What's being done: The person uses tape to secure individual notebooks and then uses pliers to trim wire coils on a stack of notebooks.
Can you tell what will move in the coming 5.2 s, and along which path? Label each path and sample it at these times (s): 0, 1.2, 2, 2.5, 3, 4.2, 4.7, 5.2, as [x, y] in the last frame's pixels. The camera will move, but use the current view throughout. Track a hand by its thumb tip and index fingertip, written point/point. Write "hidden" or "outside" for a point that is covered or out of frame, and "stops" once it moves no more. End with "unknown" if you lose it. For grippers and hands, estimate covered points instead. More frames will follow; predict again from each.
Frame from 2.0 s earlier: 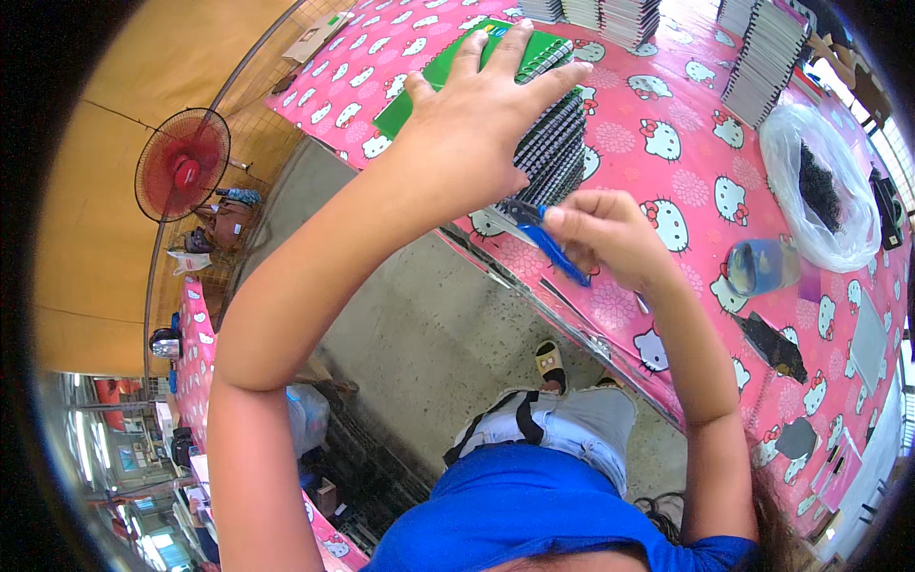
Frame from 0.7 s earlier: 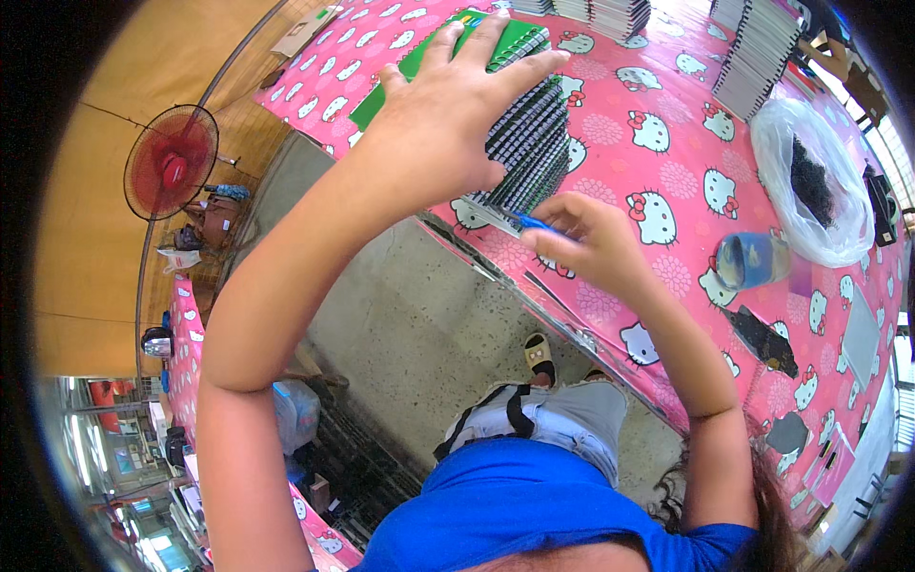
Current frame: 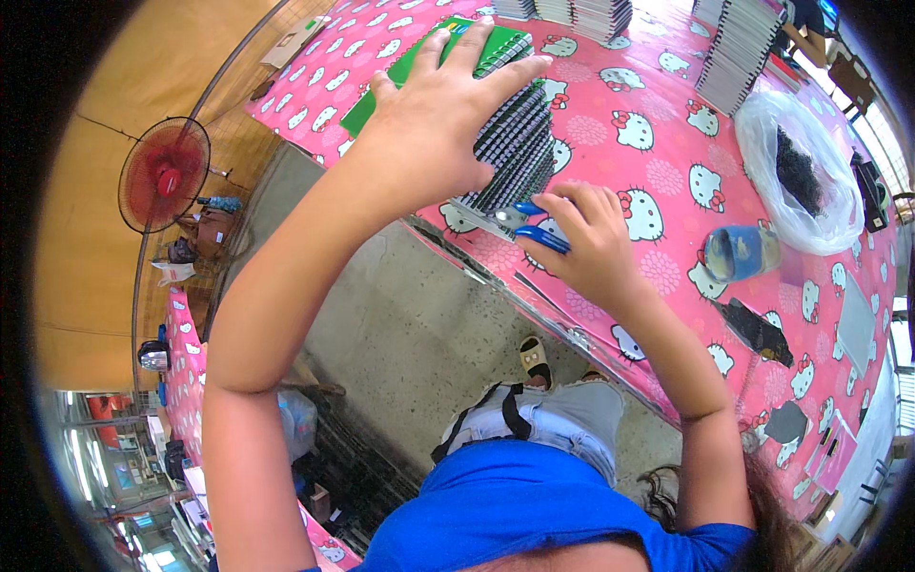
left hand: [473, 152]/[543, 60] [510, 169]/[550, 126] [478, 202]/[485, 199] [478, 200]/[489, 197] [472, 205]/[475, 197] [482, 211]/[500, 196] [492, 213]/[509, 193] [576, 443]/[595, 394]
right hand: [525, 233]/[542, 198] [535, 241]/[548, 202] [531, 245]/[545, 207] [525, 220]/[536, 235] [523, 238]/[534, 207] [529, 243]/[545, 212] [540, 244]/[547, 209] [533, 252]/[548, 221]

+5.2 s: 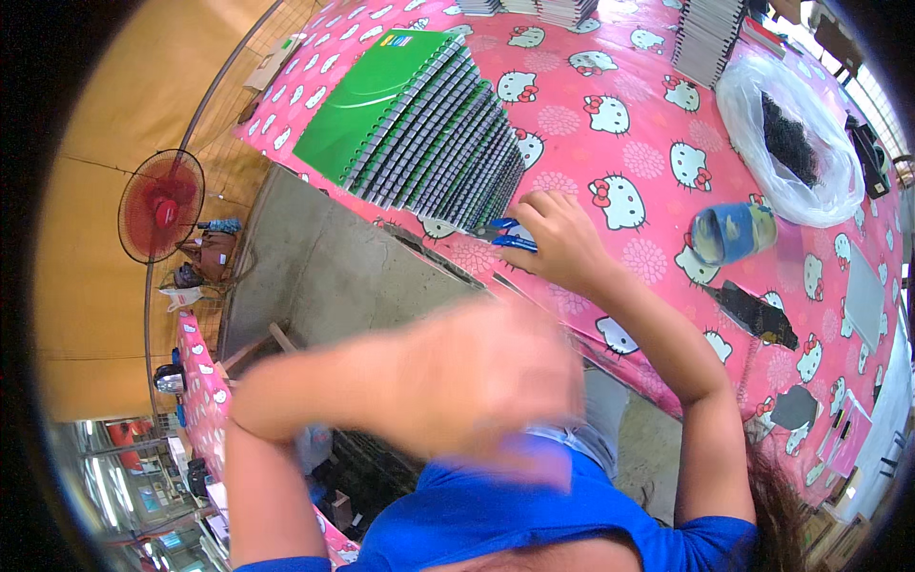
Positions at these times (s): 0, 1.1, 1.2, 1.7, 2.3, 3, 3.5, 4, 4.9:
blue-handled pliers: [505, 235] [518, 238] [514, 239] [525, 241] [513, 237] [505, 235] [510, 234] [516, 233] [518, 245]
left hand: [532, 452]/[552, 402] outside outside [558, 557]/[597, 542] [454, 221]/[471, 205] [462, 230]/[491, 210] [463, 227]/[481, 209] [466, 222]/[474, 209] [473, 222]/[481, 210]
right hand: [506, 253]/[518, 220] [507, 252]/[522, 234] [509, 253]/[520, 224] [518, 255]/[532, 240] [516, 258]/[520, 223] [508, 248]/[524, 241] [508, 237]/[527, 235] [514, 251]/[521, 222] [526, 261]/[528, 234]

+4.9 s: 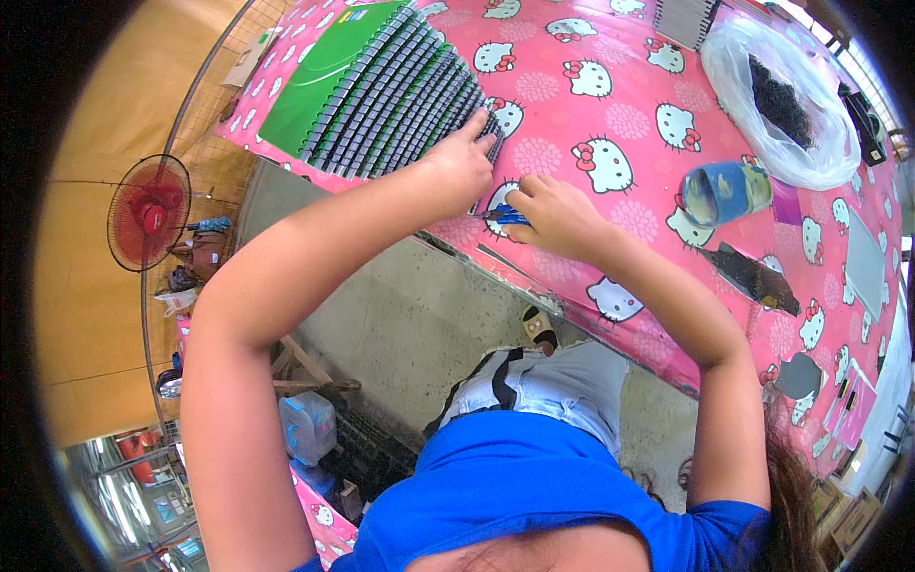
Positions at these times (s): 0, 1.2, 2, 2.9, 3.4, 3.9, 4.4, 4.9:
blue-handled pliers: [503, 214] [504, 202] [503, 205] [503, 201] [502, 205] [513, 209] [528, 210] [629, 168]
left hand: [456, 194]/[464, 182] [459, 196]/[463, 187] [459, 202]/[467, 186] [467, 202]/[492, 187] [459, 198]/[464, 185] [468, 201]/[471, 188] [472, 204]/[488, 179] [389, 179]/[404, 185]
right hand: [513, 230]/[513, 202] [504, 218]/[509, 189] [510, 224]/[513, 190] [502, 224]/[510, 196] [503, 220]/[512, 193] [516, 225]/[517, 190] [500, 206]/[522, 211] [555, 189]/[574, 146]

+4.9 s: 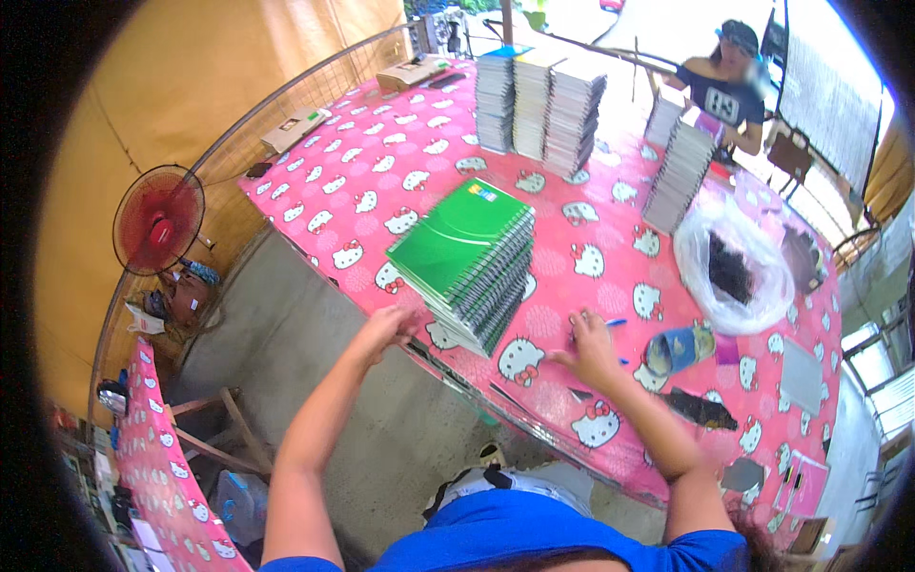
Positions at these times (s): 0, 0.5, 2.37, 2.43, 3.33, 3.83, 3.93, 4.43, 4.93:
blue-handled pliers: [610, 335] [590, 341] [590, 341] [590, 341] [590, 341] [590, 341] [590, 341] [585, 339] [572, 283]
stack of green spiral notebooks: [466, 263] [484, 264] [493, 250] [493, 250] [519, 238] [509, 242] stops
left hand: [414, 310]/[421, 318] [469, 297]/[492, 299] [411, 228]/[431, 214] [412, 217]/[442, 206] [434, 221]/[465, 219] [426, 224]/[450, 210] [415, 227]/[434, 215] [514, 285]/[489, 264] [519, 284]/[504, 269]
right hand: [550, 346]/[567, 313] [532, 281]/[507, 282] [569, 244]/[573, 227] [573, 259]/[588, 227] [591, 174]/[550, 195] [584, 157]/[537, 174] [579, 170]/[556, 171] [586, 359]/[604, 313] [565, 302]/[582, 267]

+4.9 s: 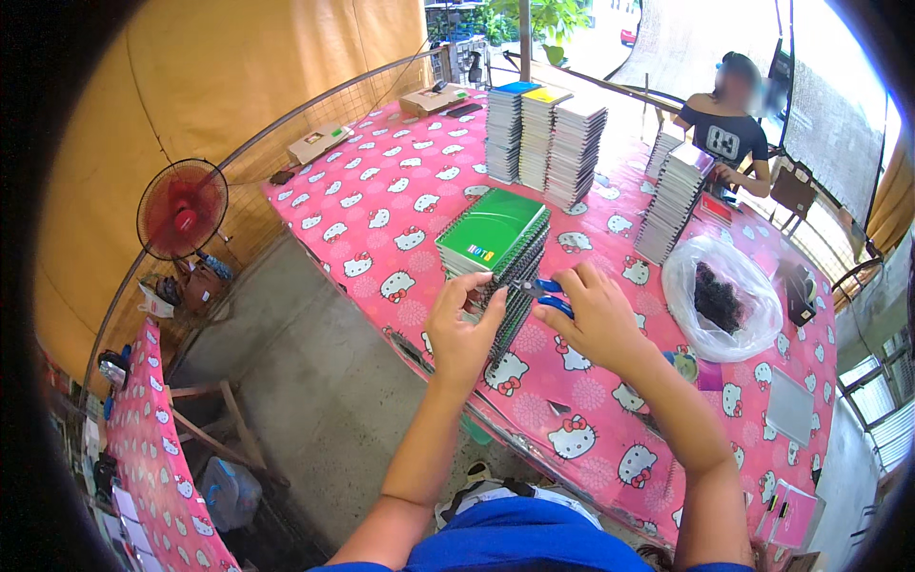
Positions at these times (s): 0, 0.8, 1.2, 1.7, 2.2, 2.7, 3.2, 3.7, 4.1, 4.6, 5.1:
blue-handled pliers: [543, 292] [534, 283] [543, 291] [532, 288] [532, 296] [530, 300] [533, 302] [531, 306] [529, 305] [527, 310] [527, 312]
left hand: [500, 292]/[488, 278] [496, 291]/[486, 276] [492, 293]/[480, 280] [495, 296]/[480, 284] [462, 286]/[459, 280] [488, 293]/[474, 283] [500, 306]/[486, 293] [485, 298]/[475, 289] [493, 300]/[481, 291] [493, 303]/[480, 296] [488, 306]/[479, 304]
right hand: [539, 310]/[559, 282] [530, 304]/[566, 276] [533, 308]/[572, 284] [525, 304]/[563, 283] [523, 310]/[560, 279] [523, 313]/[563, 292] [528, 318]/[564, 289] [525, 320]/[563, 309] [522, 320]/[556, 306] [523, 325]/[555, 316] [522, 330]/[555, 319]

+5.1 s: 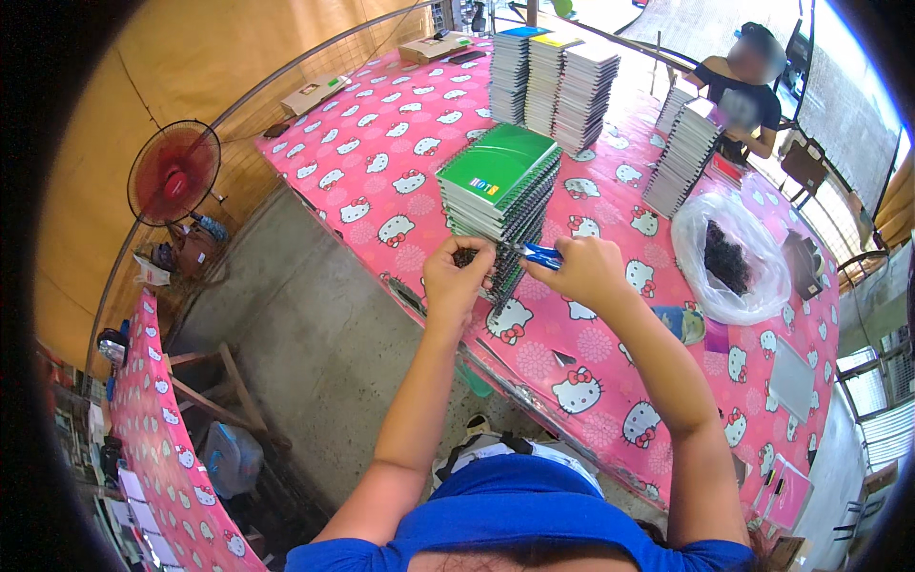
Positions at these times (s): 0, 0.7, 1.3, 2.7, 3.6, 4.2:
blue-handled pliers: [536, 255] [548, 260] [536, 262] [545, 280] [540, 289] [538, 285]
bunch of black wire clippings: [463, 256] [469, 263] [472, 268] [465, 276] [464, 283] [469, 287]
left hand: [493, 248]/[484, 245] [499, 253]/[480, 244] [503, 260]/[481, 246] [494, 270]/[471, 262] [489, 281]/[466, 270] [497, 285]/[476, 274]
right hand: [529, 274]/[564, 264] [539, 272]/[576, 250] [527, 276]/[562, 258] [536, 291]/[566, 274] [532, 301]/[564, 288] [531, 296]/[560, 279]

